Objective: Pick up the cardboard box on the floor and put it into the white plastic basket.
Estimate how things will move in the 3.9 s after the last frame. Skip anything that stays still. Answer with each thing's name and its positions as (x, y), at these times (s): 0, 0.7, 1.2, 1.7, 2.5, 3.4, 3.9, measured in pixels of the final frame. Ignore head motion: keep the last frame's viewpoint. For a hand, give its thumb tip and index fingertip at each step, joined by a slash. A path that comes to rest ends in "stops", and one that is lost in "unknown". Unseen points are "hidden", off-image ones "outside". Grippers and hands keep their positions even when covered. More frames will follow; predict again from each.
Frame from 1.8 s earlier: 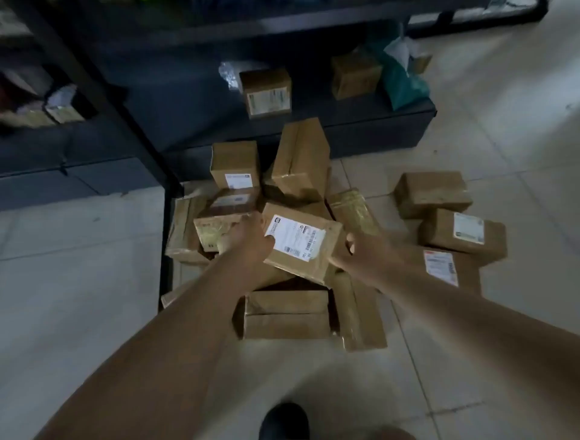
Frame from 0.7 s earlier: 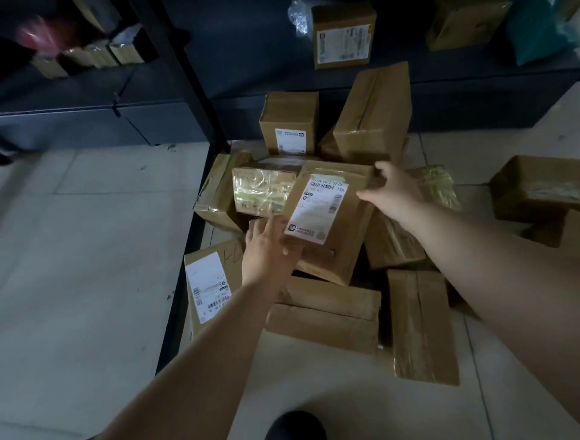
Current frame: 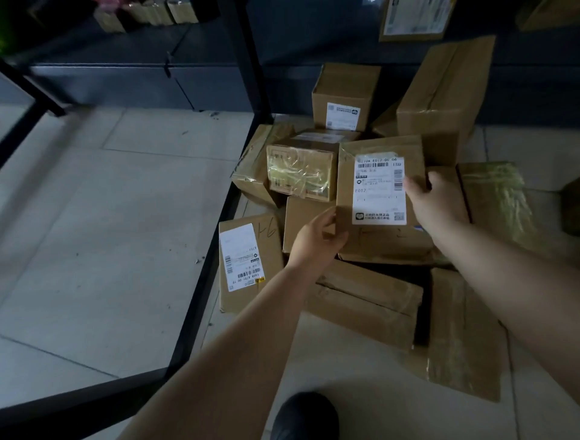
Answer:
cardboard box marked 1-6: (249, 259) (249, 254) (246, 249) (271, 142) (383, 181) hidden hidden
left hand: (345, 232)/(339, 204) (239, 276)/(229, 258) (242, 268)/(225, 262) (258, 160)/(218, 144) (334, 190)/(359, 202) unknown
right hand: (407, 174)/(410, 178) (260, 271)/(275, 250) (247, 268)/(282, 237) (284, 155)/(331, 101) (443, 164)/(415, 192) unknown

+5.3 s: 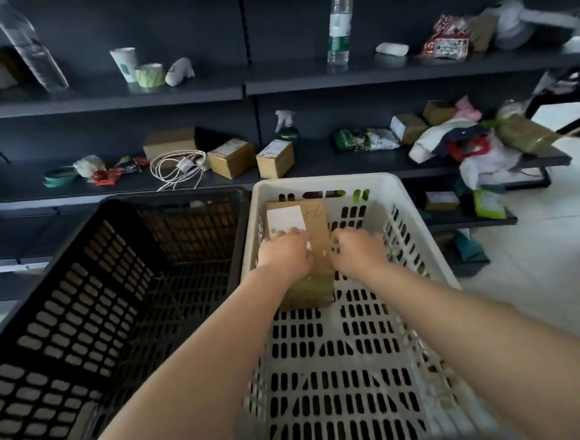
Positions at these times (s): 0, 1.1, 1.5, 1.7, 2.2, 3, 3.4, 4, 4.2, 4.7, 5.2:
cardboard box marked 1-6: (300, 245) (473, 257) stops
taped cardboard box with yellow-cornered label and handwriting: (447, 338) (447, 338) (447, 338) (447, 338) (431, 337) (417, 332) (420, 337) (420, 337) (422, 337) (414, 341) (414, 341)
left hand: (309, 248)/(307, 232) outside (511, 294)/(502, 288) (474, 324)/(470, 319) (438, 360)/(436, 341) (424, 342)/(413, 339) (439, 347)/(435, 342) (434, 359)/(427, 345) (436, 356)/(429, 346) (431, 358)/(425, 351) (431, 360)/(425, 351)
right hand: (323, 246)/(329, 249) outside (547, 311)/(539, 299) (499, 338)/(491, 328) (451, 358)/(448, 353) (429, 343)/(430, 336) (433, 348)/(439, 343) (444, 340)/(442, 330) (447, 347)/(452, 325) (458, 346)/(458, 329) (463, 347)/(465, 331)

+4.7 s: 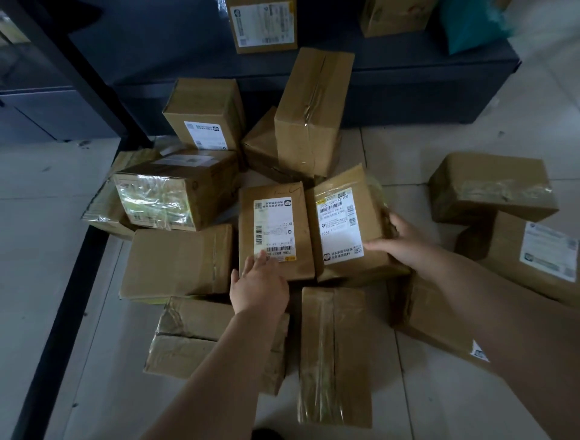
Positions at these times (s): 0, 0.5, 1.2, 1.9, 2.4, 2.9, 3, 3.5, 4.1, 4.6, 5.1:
taped cardboard box with yellow-cornered label and handwriting: (275, 231) (275, 231) (275, 231) (275, 231) (279, 246) (282, 260) (280, 260) (252, 131) hidden hidden hidden
cardboard box marked 1-10 with small label: (335, 356) (335, 356) (334, 375) (343, 385) (260, 215) (260, 197) (257, 193) hidden hidden hidden hidden
left hand: (277, 269)/(276, 253) (276, 273)/(277, 252) (292, 313)/(293, 302) (310, 339)/(301, 355) (223, 220)/(241, 208) (227, 228)/(245, 236) (221, 220)/(241, 236) unknown
right hand: (358, 244)/(380, 209) (376, 248)/(394, 214) (310, 329)/(328, 291) (358, 337)/(366, 341) (291, 171)/(304, 151) (308, 209)/(314, 232) (300, 202)/(305, 224) unknown

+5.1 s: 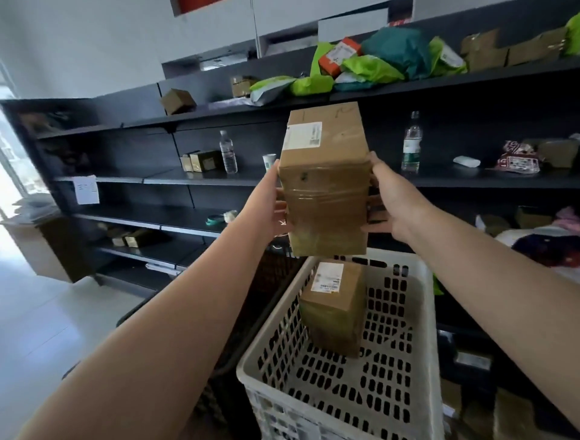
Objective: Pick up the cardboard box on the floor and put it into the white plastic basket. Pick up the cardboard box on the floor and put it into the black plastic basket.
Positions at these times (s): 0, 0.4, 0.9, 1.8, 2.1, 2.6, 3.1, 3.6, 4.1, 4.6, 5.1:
taped cardboard box with yellow-cornered label and handwriting: (328, 231) (270, 228) (326, 253) (373, 356) (373, 356) (373, 356) (373, 356) hidden hidden hidden hidden
cardboard box marked 1-10 with small label: (324, 152) (283, 165) (344, 189) (385, 295) (376, 310) (371, 309) (371, 309) hidden hidden hidden hidden
left hand: (290, 160)/(301, 189) (237, 171)/(250, 195) (296, 196)/(308, 215) (341, 257)/(347, 275) (368, 302)/(367, 296) (431, 342)/(438, 333) outside (548, 432)/(545, 429) outside outside outside
right hand: (367, 151)/(352, 175) (296, 166)/(301, 183) (345, 184)/(359, 202) (405, 282)/(409, 287) (389, 307)/(393, 299) (440, 354)/(450, 355) outside outside outside outside outside

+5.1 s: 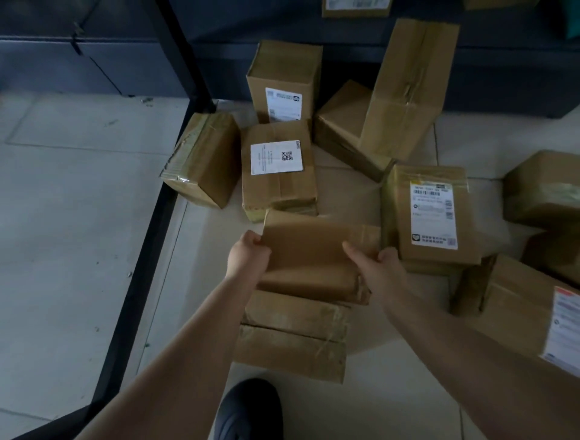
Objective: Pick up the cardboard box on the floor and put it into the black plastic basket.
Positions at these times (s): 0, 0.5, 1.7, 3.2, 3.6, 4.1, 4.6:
cardboard box with yellowish tape and shipping label: (430, 218) (430, 218) (430, 218) (425, 231) (414, 233) (404, 187) (341, 224)
brown cardboard box with yellow-tagged shipping label: (317, 257) (316, 258) (305, 262) (374, 243) stops
left hand: (262, 250)/(264, 240) (273, 205)/(267, 225) (276, 222)/(251, 236) (404, 258)/(397, 231) (416, 263)/(396, 235) (407, 230)/(385, 187) (286, 237)/(278, 223)
right hand: (344, 241)/(368, 252) (361, 208)/(366, 242) (359, 237)/(362, 256) (385, 266)/(407, 230) (409, 267)/(454, 231) (412, 222)/(482, 166) (398, 228)/(399, 226)

